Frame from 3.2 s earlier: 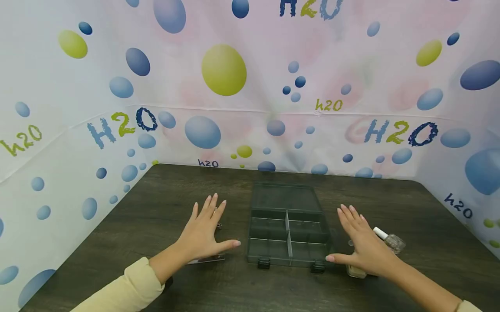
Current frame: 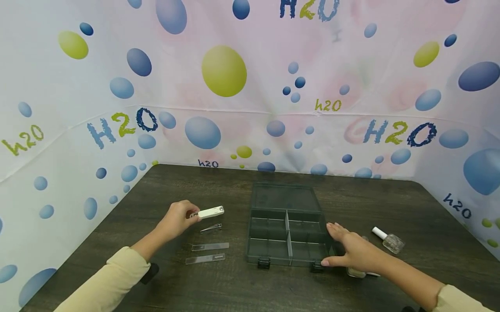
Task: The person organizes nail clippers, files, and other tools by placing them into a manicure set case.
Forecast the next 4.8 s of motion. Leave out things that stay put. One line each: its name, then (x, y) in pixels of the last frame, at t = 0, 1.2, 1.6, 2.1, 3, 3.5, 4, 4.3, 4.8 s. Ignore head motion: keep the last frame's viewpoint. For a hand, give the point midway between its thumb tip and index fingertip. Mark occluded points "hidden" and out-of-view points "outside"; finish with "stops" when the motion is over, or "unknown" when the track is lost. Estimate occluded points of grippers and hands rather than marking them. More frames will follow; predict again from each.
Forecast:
large cream nail clipper: (208, 213) (250, 210) (264, 213) (270, 219) stops
left hand: (200, 217) (241, 214) (256, 216) (263, 221) (260, 224) (260, 209) (241, 207) (231, 210) (217, 220)

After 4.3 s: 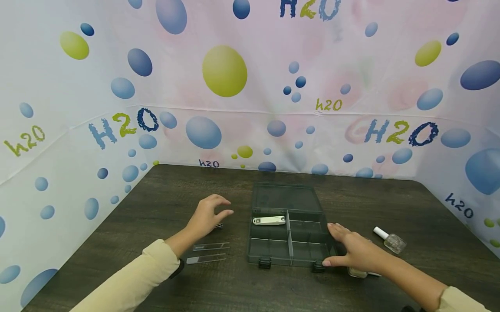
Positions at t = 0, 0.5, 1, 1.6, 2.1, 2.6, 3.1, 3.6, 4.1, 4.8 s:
small metal nail clipper: (218, 227) (218, 227) (213, 228) (212, 228) (214, 228) (215, 225) (222, 217) (235, 214) (247, 213) (266, 217)
left hand: (232, 210) (217, 220) (208, 231) (205, 235) (206, 232) (208, 226) (215, 219) (228, 216) (241, 216) (261, 218)

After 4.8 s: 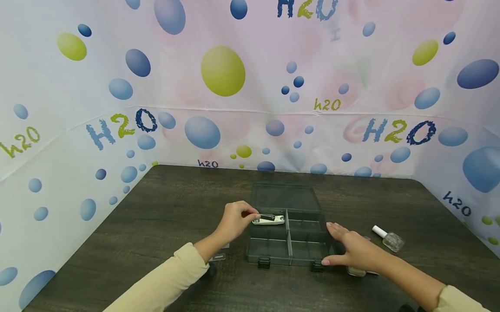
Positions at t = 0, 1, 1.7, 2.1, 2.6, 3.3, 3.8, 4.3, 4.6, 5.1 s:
small metal nail clipper: (265, 217) (272, 227) (270, 232) stops
clear glass nail file: (224, 246) (224, 246) (224, 246) (224, 246) (224, 246) (224, 246) (224, 246) (224, 246) (224, 246) (208, 250)
left hand: (259, 217) (265, 228) (269, 223) (266, 216) (252, 215) (230, 221) (217, 230) (205, 244) (200, 249) (195, 251)

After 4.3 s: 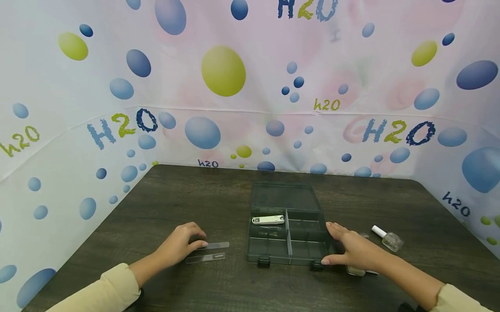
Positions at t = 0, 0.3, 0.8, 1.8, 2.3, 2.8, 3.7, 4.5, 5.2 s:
clear glass nail file: (212, 246) (212, 246) (210, 247) (212, 240) (216, 232) (225, 227) (254, 232) (270, 234) (270, 241)
left hand: (206, 244) (201, 249) (196, 250) (199, 241) (203, 234) (211, 230) (239, 232) (258, 235) (256, 244)

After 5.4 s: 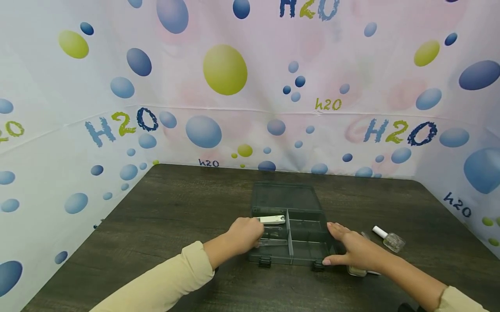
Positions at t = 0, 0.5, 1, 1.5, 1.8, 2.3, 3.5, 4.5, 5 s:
left hand: (255, 246) (258, 234) (239, 233) (223, 239) (217, 245) (205, 254) (195, 264) (198, 261) (201, 258)

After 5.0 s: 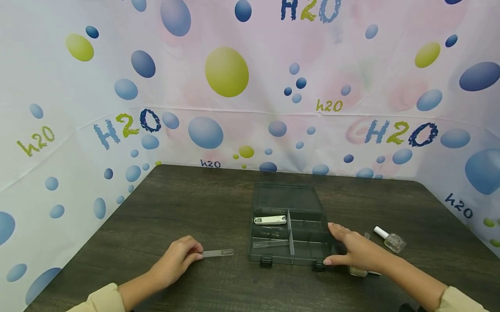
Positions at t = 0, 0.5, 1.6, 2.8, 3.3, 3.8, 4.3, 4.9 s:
clear glass nail file: (215, 253) (222, 249) (241, 240) (267, 237) (270, 243) (271, 247) stops
left hand: (202, 257) (210, 251) (227, 243) (255, 240) (259, 244) (259, 250) (259, 250) (269, 230)

